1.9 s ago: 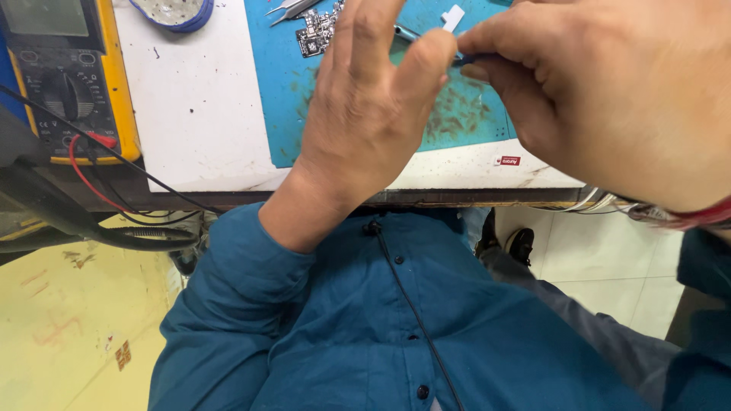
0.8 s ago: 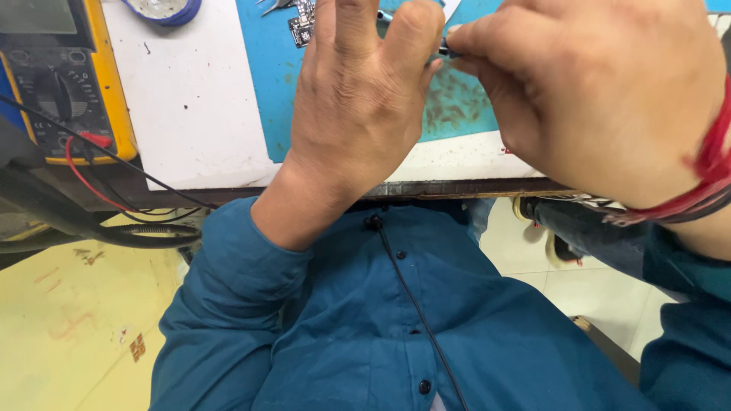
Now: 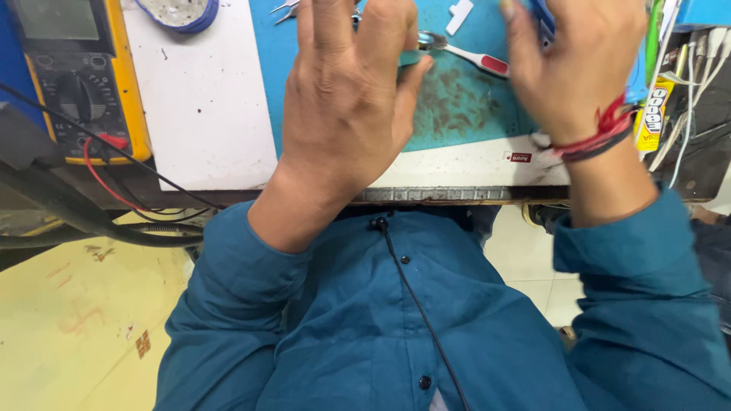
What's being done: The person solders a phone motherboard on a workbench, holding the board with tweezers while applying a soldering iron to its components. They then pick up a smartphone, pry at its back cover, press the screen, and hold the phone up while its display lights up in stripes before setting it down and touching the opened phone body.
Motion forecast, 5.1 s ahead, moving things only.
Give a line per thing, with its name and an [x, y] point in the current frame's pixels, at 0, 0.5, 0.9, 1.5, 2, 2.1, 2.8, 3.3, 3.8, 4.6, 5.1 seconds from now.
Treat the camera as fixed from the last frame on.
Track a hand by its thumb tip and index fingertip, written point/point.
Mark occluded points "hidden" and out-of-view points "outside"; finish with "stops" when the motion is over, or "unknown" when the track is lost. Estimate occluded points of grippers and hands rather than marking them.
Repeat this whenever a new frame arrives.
light blue smartphone body: [418, 43] [411, 60] [406, 67] [400, 66] [401, 71] [400, 68] [393, 65] [388, 71] [383, 70] [382, 75] [354, 63]
teal phone back cover: [409, 59] [405, 78] [392, 96] [384, 97] [388, 102] [386, 99] [389, 86] [389, 90] [382, 91] [378, 111] [344, 96]
blue-handled pry tool: [544, 17] [586, 26] stops
left hand: [411, 62]/[403, 28] [391, 76]/[390, 61] [387, 76]/[383, 68] [382, 80]/[376, 65] [380, 81]/[377, 67] [382, 78]/[376, 66] [358, 79]/[365, 64] [359, 80]/[362, 69] [351, 81]/[353, 68] [353, 90]/[354, 70] [375, 115]/[338, 29]
right hand: [512, 9]/outside [399, 79]/[434, 68] [391, 81]/[428, 83] [387, 84]/[422, 78] [384, 85]/[422, 86] [384, 85]/[420, 85] [371, 88]/[414, 89] [365, 94]/[406, 97] [362, 96]/[402, 98] [377, 91]/[403, 84] [370, 78]/[401, 68]

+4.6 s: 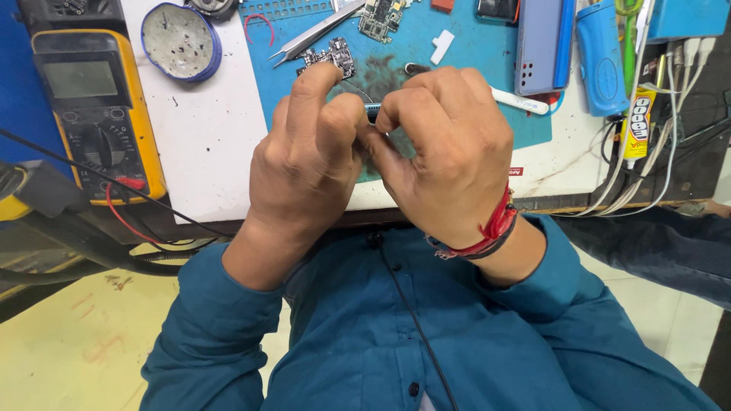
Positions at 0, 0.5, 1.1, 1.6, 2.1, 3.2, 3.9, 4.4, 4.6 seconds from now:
light blue smartphone body: [371, 111] [345, 103] [393, 170] [400, 183] [401, 189] [398, 191] [393, 199] [398, 188] [401, 200]
teal phone back cover: [370, 143] [338, 132] [386, 192] [394, 211] [397, 216] [394, 226] [390, 233] [392, 229] [397, 237]
left hand: [348, 123]/[346, 109] [368, 145]/[329, 74] [355, 114]/[432, 173] [382, 141]/[436, 201] [389, 144]/[443, 180] [387, 147]/[441, 185] [374, 141]/[431, 172] [380, 144]/[431, 171] [379, 146]/[434, 161]
right hand: [368, 126]/[390, 121] [361, 115]/[386, 107] [396, 173]/[431, 128] [401, 191]/[432, 164] [399, 192]/[421, 161] [410, 194]/[413, 175] [427, 222]/[423, 206] [412, 224]/[410, 194] [421, 233]/[410, 214]

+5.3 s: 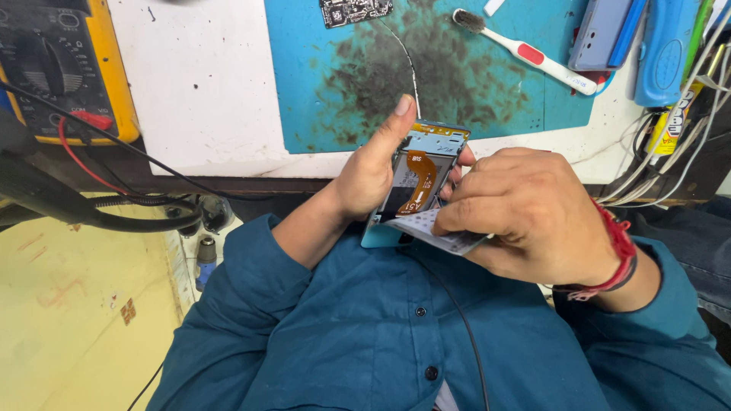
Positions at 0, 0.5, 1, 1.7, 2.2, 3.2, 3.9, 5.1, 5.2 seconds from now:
light blue smartphone body: [418, 180] [420, 174] [395, 46] [323, 60] [323, 67] [331, 77] [348, 103] [337, 116] [330, 114]
teal phone back cover: [425, 229] [417, 209] [368, 53] [349, 44] [347, 46] [354, 37] [401, 42] [538, 6] [569, 11]
left hand: [398, 96]/[465, 151] [421, 137]/[467, 158] [412, 103]/[401, 48] [392, 100]/[345, 20] [390, 106]/[342, 23] [388, 116]/[342, 29] [405, 139]/[365, 53] [402, 128]/[339, 84] [389, 122]/[322, 81]
right hand: [459, 249]/[443, 224] [458, 205]/[459, 181] [450, 100]/[484, 21] [411, 110]/[404, 88] [409, 110]/[406, 89] [416, 97]/[416, 76] [417, 84]/[417, 78] [501, 48]/[476, 38] [536, 40]/[509, 26]

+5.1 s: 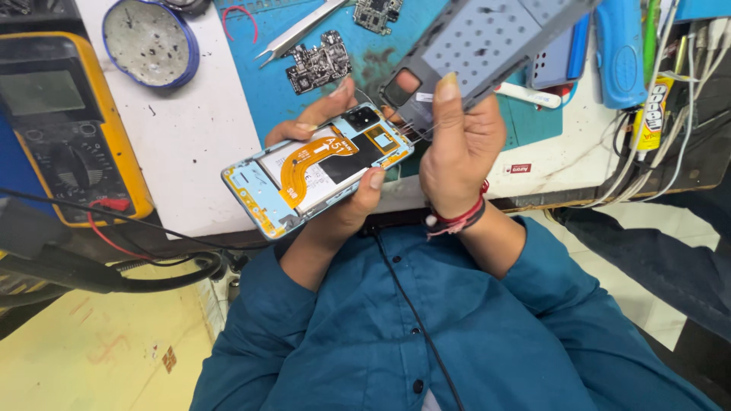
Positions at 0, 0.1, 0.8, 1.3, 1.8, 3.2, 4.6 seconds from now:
light blue smartphone body: [318, 167] [310, 167] [336, 156] [406, 119] [432, 92] [429, 180] [427, 114]
teal phone back cover: [485, 40] [516, 39] outside stops
left hand: [378, 168]/[315, 140] [364, 166]/[299, 139] [383, 226]/[375, 86] [362, 151]/[357, 50] [357, 165]/[320, 124] outside [351, 73]/[478, 90]
right hand: [454, 85]/[432, 78] [486, 72]/[461, 63] [567, 88]/[526, 69] [466, 111]/[392, 126] [493, 64]/[401, 68] [498, 143]/[390, 168] outside

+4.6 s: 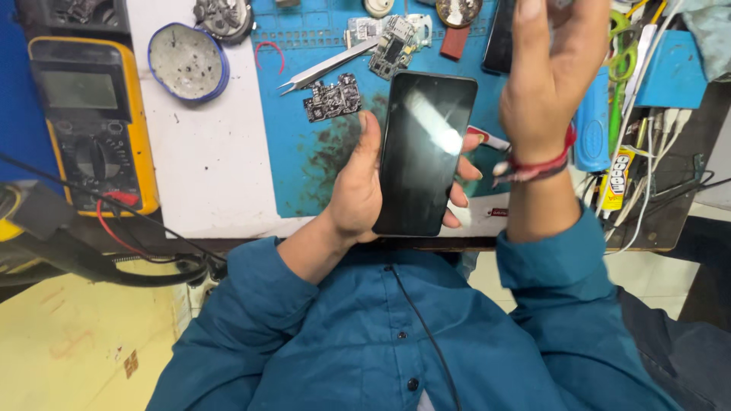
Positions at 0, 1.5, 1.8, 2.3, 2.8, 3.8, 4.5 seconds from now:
light blue smartphone body: [423, 154] [446, 81] [445, 79] [440, 78] [438, 68] [437, 160] hidden
left hand: [360, 111]/[469, 140] [387, 65]/[466, 103] [354, 48]/[467, 102] [333, 47]/[464, 68] [374, 48]/[455, 64] [379, 125]/[467, 134] [303, 272]/[330, 208]
right hand: outside [463, 13]/[471, 28] outside/[475, 16] [521, 9]/[476, 34] [547, 5]/outside [562, 28]/[507, 19] [479, 295]/[460, 284]

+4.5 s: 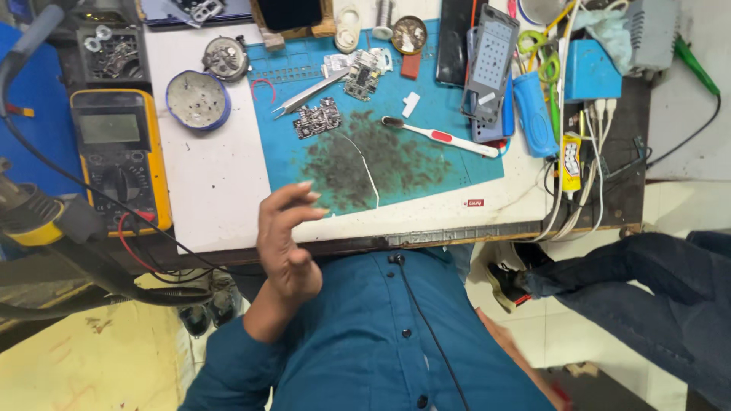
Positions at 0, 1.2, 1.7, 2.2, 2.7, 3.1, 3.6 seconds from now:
light blue smartphone body: hidden hidden hidden hidden [524, 106] outside outside
left hand: [302, 255]/[322, 208] [298, 224]/[334, 196] [303, 218]/[341, 192] [314, 214]/[351, 188] [321, 187]/[336, 169] [359, 191]/[349, 179] [363, 196]/[352, 186]
right hand: [477, 298]/[459, 295] [454, 299]/[443, 271] [441, 284]/[421, 253] [492, 311]/[464, 282] [583, 92]/[496, 86] outside outside

